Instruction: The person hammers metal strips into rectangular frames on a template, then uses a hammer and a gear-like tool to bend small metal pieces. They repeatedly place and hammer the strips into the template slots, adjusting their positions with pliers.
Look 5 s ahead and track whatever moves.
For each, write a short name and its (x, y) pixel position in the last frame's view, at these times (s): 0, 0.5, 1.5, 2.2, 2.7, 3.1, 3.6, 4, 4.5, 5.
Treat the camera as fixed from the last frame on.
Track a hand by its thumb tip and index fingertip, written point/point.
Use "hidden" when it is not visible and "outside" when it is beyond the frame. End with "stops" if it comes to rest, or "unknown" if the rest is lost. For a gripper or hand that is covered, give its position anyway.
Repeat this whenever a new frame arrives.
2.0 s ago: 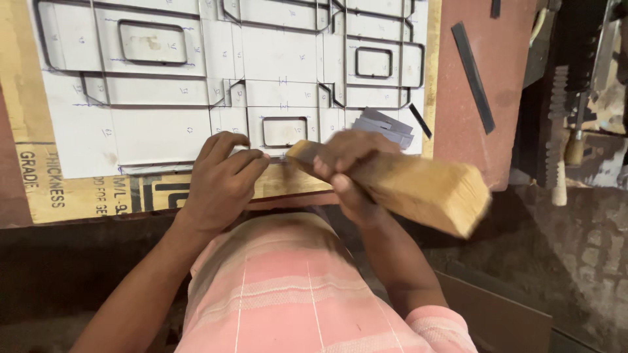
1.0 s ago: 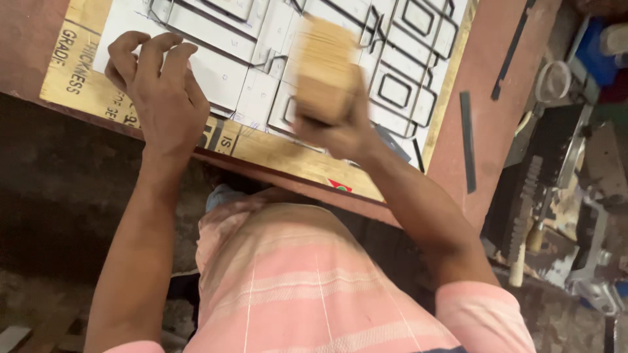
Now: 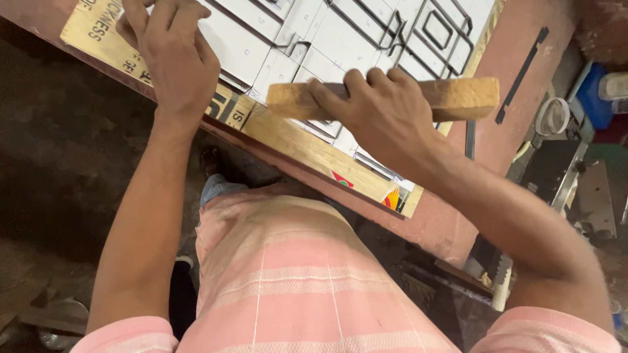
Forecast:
wooden block mallet: (383, 100) (368, 88) (354, 63) (466, 143) (428, 145) (519, 225) (491, 228) (492, 221) (504, 192) (561, 141)
short grey metal strip: hidden hidden hidden hidden hidden hidden hidden (388, 162) (344, 80) (342, 82)
left hand: (187, 40)/(205, 24) (180, 40)/(201, 25) (183, 40)/(196, 23) (180, 47)/(200, 35) (180, 46)/(205, 34) (348, 138)/(358, 132) (383, 154)/(385, 150) (382, 157)/(389, 157) (327, 58)/(345, 57) (326, 61)/(345, 54)
right hand: (349, 102)/(307, 74) (338, 101)/(296, 74) (318, 87)/(272, 69) (390, 124)/(399, 101) (362, 133)/(385, 124) (492, 218)/(498, 207) (470, 217)/(472, 212) (470, 209)/(474, 204) (470, 187)/(479, 181) (518, 135)/(522, 120)

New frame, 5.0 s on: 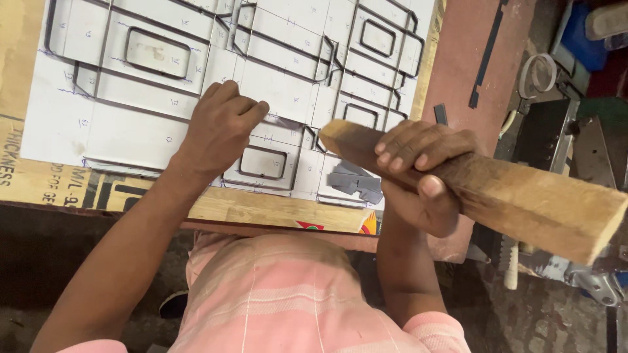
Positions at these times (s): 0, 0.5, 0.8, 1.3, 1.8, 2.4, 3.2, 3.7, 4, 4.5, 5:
wooden block mallet: (466, 184) (386, 137) (430, 165) (403, 131) (423, 117) (516, 142) (324, 94) (298, 83) (319, 89) (338, 115) (464, 116)
left hand: (248, 116)/(265, 104) (247, 117)/(261, 105) (220, 120)/(238, 103) (141, 143)/(150, 131) (115, 134)/(121, 122) (107, 157)/(117, 142) (107, 140)/(112, 130) (106, 139)/(109, 127) (105, 139)/(108, 127) (100, 140)/(101, 130) (93, 148)/(102, 131)
right hand: (425, 183)/(427, 164) (351, 134)/(360, 124) (367, 159)/(374, 142) (302, 127)/(316, 110) (363, 128)/(372, 106) (518, 164)/(526, 138) (299, 102)/(255, 71) (280, 104)/(240, 69) (289, 99)/(248, 59) (299, 107)/(280, 78) (450, 136)/(485, 88)

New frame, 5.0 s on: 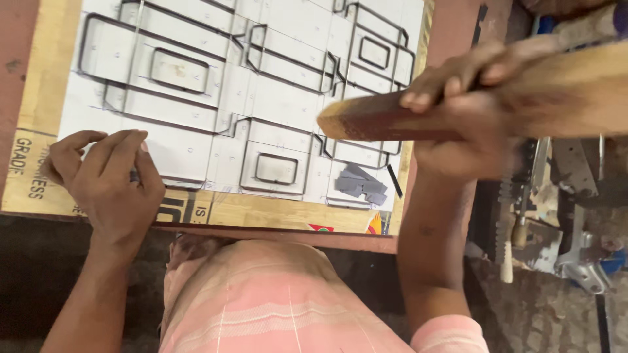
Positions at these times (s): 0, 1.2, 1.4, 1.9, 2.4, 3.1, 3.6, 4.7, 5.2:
wooden block mallet: (476, 106) (456, 124) (456, 124) (456, 124) (399, 119) (364, 221) (308, 212) (299, 211) (315, 199)
cutting pliers with cream handles: hidden (537, 122) (511, 120) (553, 123) (325, 142) (322, 91) (354, 105) (360, 121) (357, 118)
right hand: (471, 119)/(498, 79) (492, 115)/(492, 114) (501, 124)/(507, 120) (540, 120)/(548, 120) (387, 148)/(409, 123) (339, 253)/(337, 232) (295, 255)/(311, 199) (292, 256)/(307, 203) (301, 234)/(323, 190)

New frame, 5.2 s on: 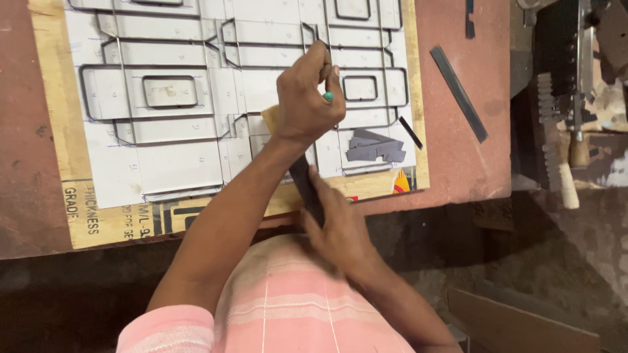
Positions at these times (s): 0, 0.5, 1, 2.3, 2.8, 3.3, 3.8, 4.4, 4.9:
wooden block mallet: (302, 176) (296, 177) (327, 199) (522, 183) (525, 193) (507, 185) (505, 163) (410, 150) (359, 133)
cutting pliers with cream handles: (326, 83) (330, 85) (327, 86) (343, 133) (376, 76) stops
short grey metal strip: hidden hidden hidden hidden hidden (372, 146) (287, 127) (283, 130) (277, 131)
left hand: (333, 71)/(324, 76) (335, 72)/(325, 76) (343, 76)/(327, 68) (369, 150)/(386, 146) (370, 148)/(372, 144) (363, 163)/(365, 156) (258, 131)/(274, 123) (257, 137)/(268, 124) (249, 136)/(259, 125)
right hand: (307, 212)/(317, 165) (301, 216)/(312, 171) (341, 239)/(350, 190) (519, 176)/(531, 164) (507, 191)/(508, 182) (496, 171)/(503, 164) (479, 156)/(483, 148) (383, 144)/(389, 126) (325, 135)/(337, 122)

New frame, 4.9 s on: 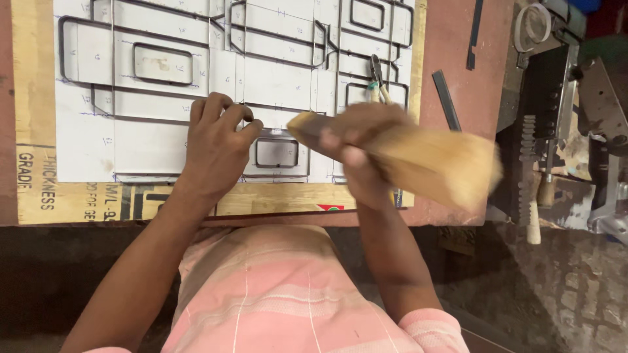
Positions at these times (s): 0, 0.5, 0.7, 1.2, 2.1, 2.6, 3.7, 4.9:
wooden block mallet: (392, 152) (336, 125) (407, 142) (442, 157) (321, 91) (327, 99) (410, 195) (362, 196)
cutting pliers with cream handles: (378, 86) (378, 86) (378, 86) (378, 86) (378, 86) (378, 86) (378, 86) (260, 94)
left hand: (246, 133)/(258, 124) (245, 163)/(235, 145) (254, 173)/(237, 151) (258, 180)/(235, 152) (249, 179)/(235, 165) (248, 177)/(238, 173) (291, 174)/(296, 158) (278, 92)/(287, 81)
right hand: (343, 147)/(357, 136) (283, 130)/(298, 116) (317, 150)/(332, 133) (384, 152)/(393, 140) (285, 114)/(292, 101) (290, 119)/(302, 100) (384, 213)/(396, 199) (351, 217)/(348, 191)

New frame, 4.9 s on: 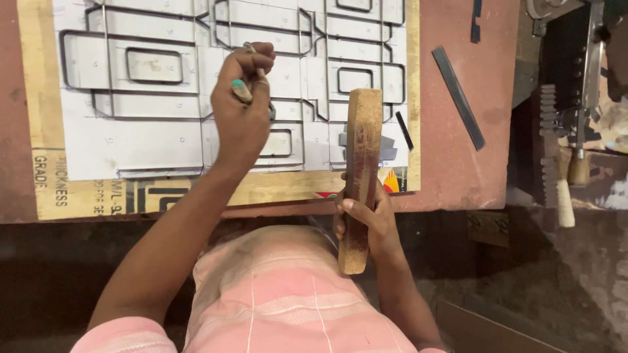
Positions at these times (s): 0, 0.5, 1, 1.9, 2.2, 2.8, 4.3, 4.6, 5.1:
wooden block mallet: (359, 181) (316, 200) (316, 203) (467, 195) (473, 190) (466, 171) outside outside outside
cutting pliers with cream handles: (251, 83) (309, 103) (309, 108) (287, 134) stops
short grey metal strip: hidden hidden hidden hidden (380, 137) (268, 48) (264, 7) (264, 6) (258, 5)
left hand: (265, 79)/(271, 66) (331, 84)/(318, 90) (320, 82)/(305, 96) (369, 150)/(369, 143) (370, 147)/(371, 142) (240, 59)/(250, 55) (235, 11)/(250, 0) stops
right hand: (347, 202)/(346, 178) (322, 183)/(302, 189) (323, 186)/(301, 200) (440, 182)/(450, 176) (446, 179)/(456, 173) (439, 161)/(451, 159) outside outside outside

